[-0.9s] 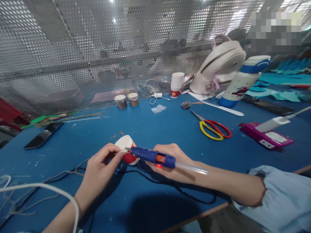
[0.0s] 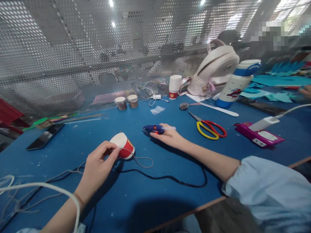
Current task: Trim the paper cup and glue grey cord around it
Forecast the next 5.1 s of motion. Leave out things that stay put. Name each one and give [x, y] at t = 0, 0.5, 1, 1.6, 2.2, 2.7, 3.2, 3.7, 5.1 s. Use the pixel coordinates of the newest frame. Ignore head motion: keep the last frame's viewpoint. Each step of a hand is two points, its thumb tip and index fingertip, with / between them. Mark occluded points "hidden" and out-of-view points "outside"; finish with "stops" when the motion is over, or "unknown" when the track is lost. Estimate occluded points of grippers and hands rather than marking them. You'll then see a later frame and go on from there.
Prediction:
grey cord: [144, 162] [142, 162] [129, 168] stops
left hand: [119, 148]/[118, 152] [119, 148]/[119, 152] [122, 152]/[121, 158] [124, 155]/[123, 160] [122, 156]/[124, 159] [125, 155]/[125, 160] [125, 155]/[125, 162] [123, 156]/[123, 165] [122, 157]/[124, 164]
right hand: [151, 133]/[154, 134] [172, 136]/[179, 140] [128, 153]/[130, 152] [129, 153]/[131, 155] [131, 152]/[133, 153] [131, 155]/[132, 156] stops

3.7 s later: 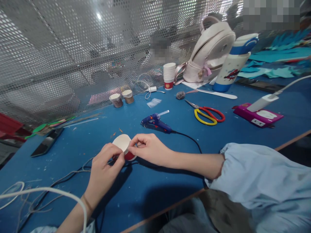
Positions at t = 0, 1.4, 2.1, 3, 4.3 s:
red and white paper cup: [124, 146] [124, 146] [127, 152] [122, 144] [120, 142]
blue hot glue gun: [155, 123] [155, 123] [155, 123] [154, 123] [151, 150]
grey cord: [132, 162] [131, 162] [135, 165] [143, 156] [142, 161]
left hand: [122, 152]/[123, 161] [121, 153]/[124, 159] [120, 153]/[123, 158] [117, 148]/[118, 147] [120, 147]/[120, 150]
right hand: [130, 151]/[131, 151] [130, 152]/[131, 152] [130, 147]/[132, 149] [162, 131]/[176, 135] [152, 157]/[150, 151]

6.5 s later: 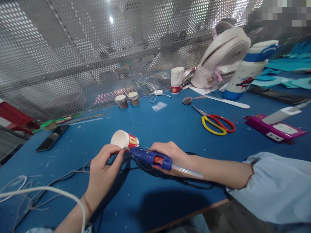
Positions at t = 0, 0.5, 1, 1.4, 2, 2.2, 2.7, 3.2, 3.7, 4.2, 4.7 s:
red and white paper cup: [125, 140] [126, 143] [126, 145] [127, 146] [127, 145] [126, 145] [125, 143] [125, 144] [126, 144] [127, 146] [129, 148]
blue hot glue gun: [151, 158] [152, 156] [153, 151] [154, 149] [152, 157] [153, 153] [153, 156] [153, 155] [153, 156] [153, 156] [155, 151]
right hand: [151, 163]/[150, 158] [152, 160]/[151, 156] [153, 158]/[153, 154] [153, 155]/[155, 153] [151, 163]/[153, 159] [153, 160]/[155, 156] [151, 161]/[155, 157] [152, 160]/[155, 156] [152, 162]/[155, 157] [153, 162]/[154, 158] [155, 157]/[156, 155]

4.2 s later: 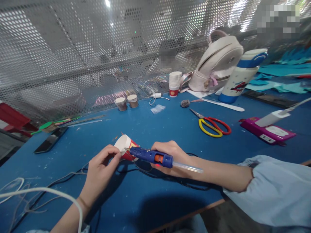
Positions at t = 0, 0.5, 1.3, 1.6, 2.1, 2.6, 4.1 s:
red and white paper cup: [126, 147] [128, 150] [128, 148] [128, 150] [129, 151] [129, 152] [118, 148]
blue hot glue gun: [151, 157] [153, 152] [150, 161] [152, 155] [152, 148] [155, 138] [160, 131]
grey cord: [143, 168] [144, 167] [144, 171] [144, 168] [145, 166] [145, 166] [135, 168]
right hand: [151, 163]/[153, 159] [153, 158]/[154, 157] [150, 167]/[152, 162] [151, 162]/[152, 159] [152, 155]/[156, 155] [151, 146]/[156, 148] [127, 155]/[130, 155]

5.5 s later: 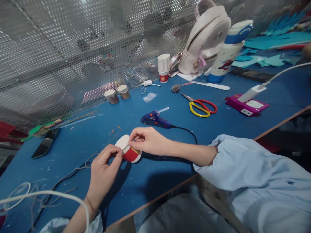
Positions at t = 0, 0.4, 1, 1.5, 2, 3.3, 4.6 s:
red and white paper cup: [128, 150] [129, 149] [128, 149] [128, 150] [125, 144] [121, 137] [119, 138]
grey cord: [138, 161] [138, 160] [137, 160] [137, 161] [134, 156] hidden [141, 149]
left hand: [121, 151]/[123, 157] [121, 152]/[123, 157] [121, 153]/[124, 158] [121, 153]/[123, 158] [119, 149]/[121, 151] [126, 145]/[127, 142] [117, 144]/[119, 140]
right hand: [130, 144]/[132, 144] [130, 143]/[132, 143] [131, 143]/[132, 143] [132, 143]/[127, 144] [132, 142]/[129, 146] [129, 143]/[124, 144] [170, 123]/[168, 126]

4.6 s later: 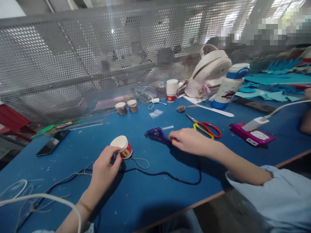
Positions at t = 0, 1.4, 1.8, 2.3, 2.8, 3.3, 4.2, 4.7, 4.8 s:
blue hot glue gun: [157, 135] [148, 146] [148, 151] [146, 155] [148, 152] [150, 146] [145, 157] [143, 160] [143, 160]
left hand: [119, 153]/[121, 150] [117, 153]/[119, 153] [117, 153]/[118, 151] [119, 154]/[120, 153] [120, 154]/[123, 154] [121, 147]/[121, 149] [122, 152]/[122, 154] stops
right hand: [173, 141]/[171, 143] [150, 153]/[152, 153] [149, 158]/[147, 155] [146, 163]/[146, 158] [147, 157]/[148, 156] [146, 151]/[149, 153] [145, 165]/[145, 162] stops

